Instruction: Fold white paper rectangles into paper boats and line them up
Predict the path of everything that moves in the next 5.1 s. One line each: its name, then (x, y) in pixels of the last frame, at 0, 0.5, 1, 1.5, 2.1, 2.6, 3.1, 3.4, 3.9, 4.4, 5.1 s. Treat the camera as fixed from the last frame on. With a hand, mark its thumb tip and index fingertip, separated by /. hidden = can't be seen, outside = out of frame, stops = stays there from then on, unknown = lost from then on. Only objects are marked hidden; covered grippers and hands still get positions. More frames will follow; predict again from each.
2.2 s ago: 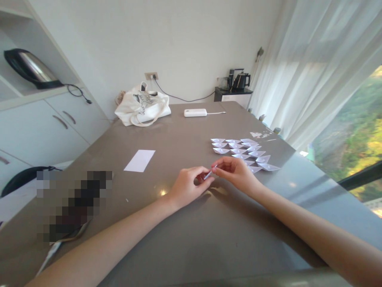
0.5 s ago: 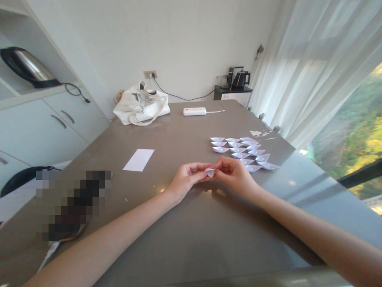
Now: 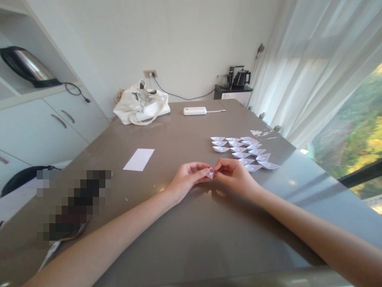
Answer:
left hand: (211, 170)/(210, 168) (212, 176)/(206, 168) (212, 173)/(209, 173) (211, 173)/(209, 174) (210, 174)/(208, 176) (210, 176)/(208, 180) (211, 174)/(210, 178) (205, 165)/(204, 169) (209, 173)/(210, 172) (210, 178)/(206, 178) (208, 182)/(207, 183)
right hand: (213, 174)/(212, 175) (207, 181)/(209, 173) (208, 176)/(211, 176) (211, 173)/(213, 178) (212, 174)/(211, 176) (214, 176)/(212, 179) (215, 176)/(215, 177) (219, 168)/(220, 170) (218, 166)/(222, 168) (221, 173)/(211, 170) (214, 175)/(211, 174)

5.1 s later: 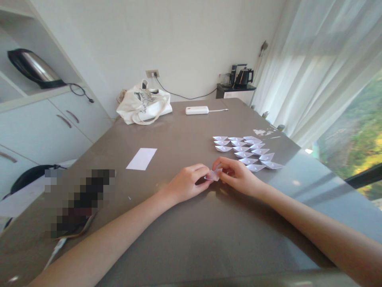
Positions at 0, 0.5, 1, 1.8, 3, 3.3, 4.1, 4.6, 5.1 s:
left hand: (211, 181)/(210, 182) (214, 182)/(212, 176) (212, 182)/(211, 182) (213, 174)/(211, 175) (209, 178)/(206, 178) (208, 179)/(206, 179) (211, 181)/(208, 180) (195, 174)/(206, 180) (212, 176)/(206, 169)
right hand: (217, 174)/(214, 173) (214, 181)/(216, 179) (214, 182)/(218, 183) (213, 176)/(218, 176) (212, 179)/(219, 177) (212, 180)/(218, 179) (213, 179)/(220, 178) (214, 177)/(220, 175) (214, 174)/(214, 168)

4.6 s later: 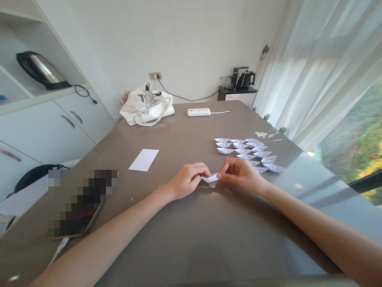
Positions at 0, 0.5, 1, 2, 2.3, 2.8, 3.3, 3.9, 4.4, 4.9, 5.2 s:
white folded paper boat: (211, 178) (213, 172) (213, 174) (216, 171) (215, 175) (214, 173) stops
left hand: (198, 176)/(209, 182) (215, 178)/(209, 171) (218, 177)/(211, 175) (214, 171)/(215, 175) (217, 177)/(217, 175) (216, 173)/(214, 174) (218, 172)/(214, 173) unknown
right hand: (216, 179)/(223, 177) (217, 176)/(217, 170) (215, 176)/(218, 183) (217, 173)/(214, 174) (216, 174)/(213, 168) (218, 172)/(216, 170) (218, 172)/(215, 169) (219, 172)/(217, 174) (218, 172)/(218, 175) stops

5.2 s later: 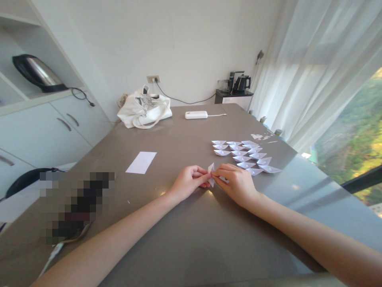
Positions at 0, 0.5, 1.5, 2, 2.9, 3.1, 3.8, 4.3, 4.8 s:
right hand: (214, 175)/(215, 179) (213, 174)/(212, 174) (214, 175)/(214, 177) (215, 176)/(217, 179) (214, 173)/(211, 171) (214, 174)/(212, 172) (215, 172)/(213, 174) (214, 174)/(214, 176) (211, 173)/(213, 178)

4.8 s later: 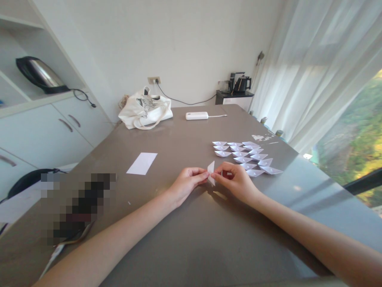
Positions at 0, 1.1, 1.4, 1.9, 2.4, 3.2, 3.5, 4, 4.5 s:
right hand: (212, 174)/(214, 179) (217, 174)/(216, 176) (216, 175)/(214, 175) (216, 176)/(215, 178) (216, 176)/(215, 178) (216, 174)/(221, 180) (221, 169)/(216, 161) (212, 176)/(209, 167) (212, 175)/(209, 167)

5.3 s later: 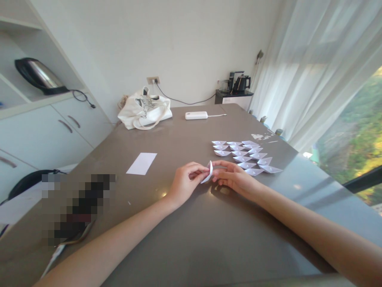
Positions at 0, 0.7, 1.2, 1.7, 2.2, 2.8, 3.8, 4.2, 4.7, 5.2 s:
white folded paper boat: (209, 174) (210, 176) (213, 175) (211, 174) (211, 176) (217, 167) (223, 160) stops
left hand: (209, 174)/(210, 173) (212, 177)/(214, 177) (213, 178)/(214, 174) (213, 177)/(209, 173) (205, 179)/(210, 178) (206, 175)/(207, 171) (204, 178)/(208, 180) stops
right hand: (214, 174)/(210, 166) (214, 179)/(210, 167) (212, 172)/(212, 171) (213, 170)/(214, 171) (219, 169)/(218, 172) (227, 161)/(226, 165) (233, 156)/(234, 157) (231, 157)/(230, 157) stops

